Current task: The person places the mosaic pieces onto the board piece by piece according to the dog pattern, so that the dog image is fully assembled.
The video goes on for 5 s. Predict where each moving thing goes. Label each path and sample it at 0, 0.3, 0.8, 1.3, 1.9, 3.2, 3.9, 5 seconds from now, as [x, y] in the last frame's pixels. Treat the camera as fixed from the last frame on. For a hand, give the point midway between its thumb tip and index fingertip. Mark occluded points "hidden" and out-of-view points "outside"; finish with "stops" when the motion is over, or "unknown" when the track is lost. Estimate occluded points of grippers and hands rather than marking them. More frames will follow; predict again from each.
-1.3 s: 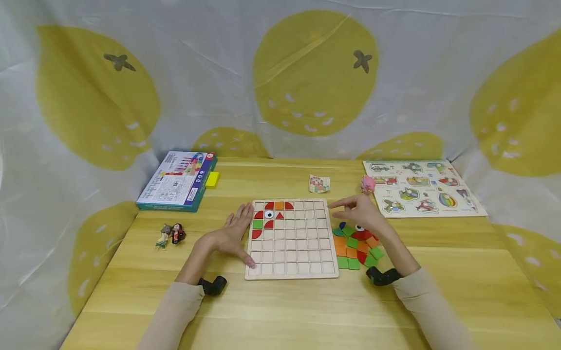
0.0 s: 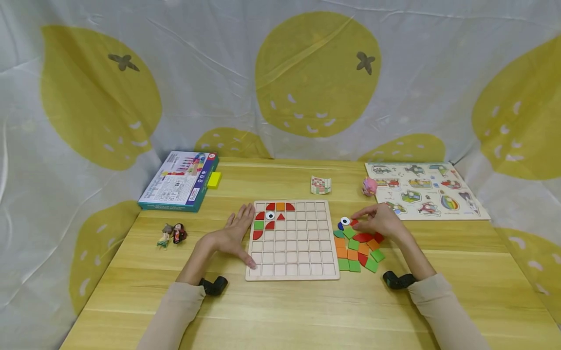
red quarter-circle piece: [354, 222] [364, 225] [357, 224] [278, 235] [271, 235] stops
red quarter-circle piece: [359, 237] [359, 237] [359, 237] [359, 237] [359, 237] [359, 237] [353, 235] [358, 224]
right hand: [349, 224] [359, 227] [351, 225] [276, 237] [267, 237] [345, 225] [350, 237] [353, 225]

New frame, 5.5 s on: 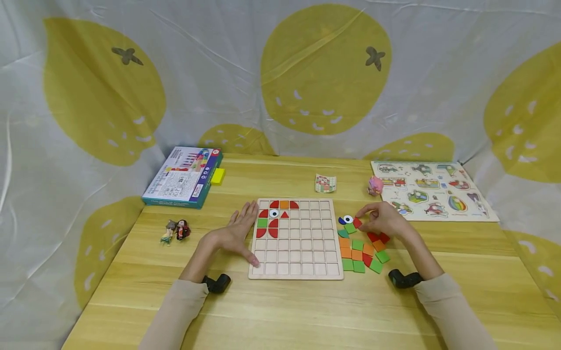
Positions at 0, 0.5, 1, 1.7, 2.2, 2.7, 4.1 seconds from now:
red quarter-circle piece: [357, 224] [362, 226] [364, 224] [293, 222] stops
right hand: [354, 225] [358, 228] [355, 226] [287, 225] [290, 226] [341, 232] [358, 235]

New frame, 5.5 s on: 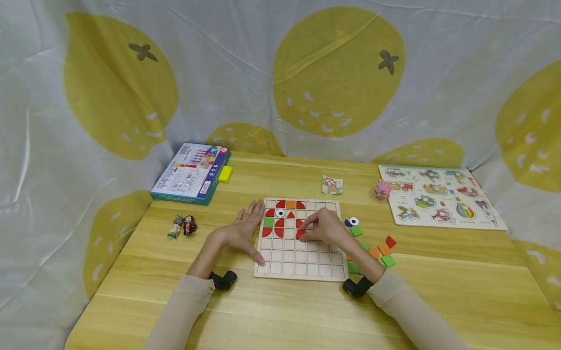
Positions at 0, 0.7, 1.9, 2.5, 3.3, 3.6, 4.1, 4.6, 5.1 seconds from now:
orange square piece: [351, 245] [351, 245] [351, 245] [355, 246] [359, 236] [358, 237] [315, 234] [293, 232] [290, 233]
right hand: [294, 236] [292, 235] [351, 245] [353, 247] [356, 237] [356, 241] [311, 235] [287, 235] [287, 233]

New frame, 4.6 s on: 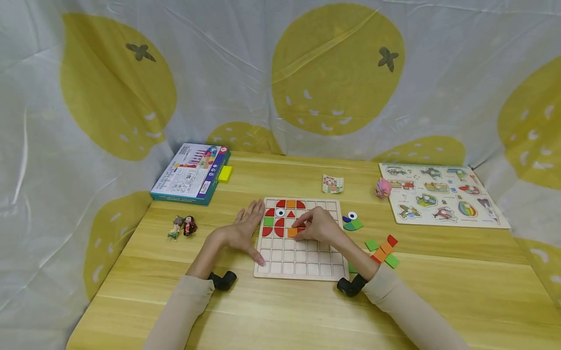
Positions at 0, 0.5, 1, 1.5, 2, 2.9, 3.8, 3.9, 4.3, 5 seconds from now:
red quarter-circle piece: [392, 240] [392, 240] [391, 240] [391, 239] [391, 239] [386, 240] [346, 221] [328, 217] [311, 213] [311, 214]
right hand: [287, 235] [287, 233] [359, 230] [379, 235] [385, 239] [385, 243] [339, 225] [324, 220] [306, 215] [332, 210]

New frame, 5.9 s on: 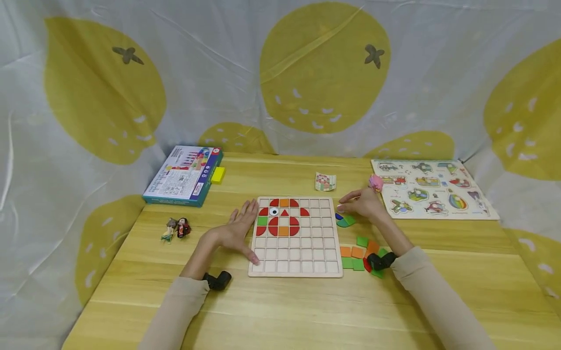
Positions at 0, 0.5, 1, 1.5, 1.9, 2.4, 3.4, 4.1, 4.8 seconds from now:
round white eye piece: [340, 208] [338, 207] [296, 209] stops
green square piece: [362, 241] [362, 241] [362, 241] [362, 241] [362, 241] [362, 241] [360, 239] [357, 236] [312, 224]
right hand: [335, 207] [332, 208] [292, 210] [289, 212] [325, 212] [343, 245] [355, 236] [357, 238] [311, 225]

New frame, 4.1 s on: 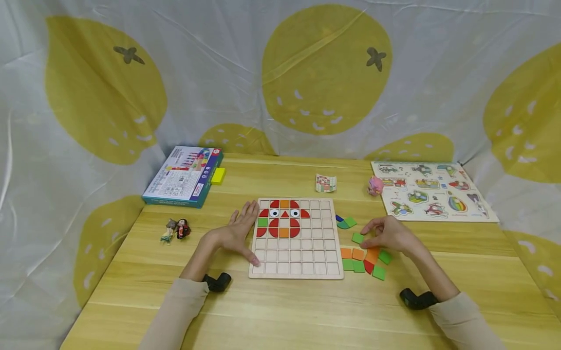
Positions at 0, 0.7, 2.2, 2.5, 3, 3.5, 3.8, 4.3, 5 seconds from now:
green square piece: [358, 238] [313, 226] [306, 223] stops
red quarter-circle piece: [368, 266] [368, 266] [368, 266] [371, 267] [370, 256] [366, 246] [366, 246] [366, 243] [356, 229]
right hand: [358, 241] [312, 227] [363, 245] [365, 268] [362, 248] [359, 247] [362, 246] [362, 242] [354, 233]

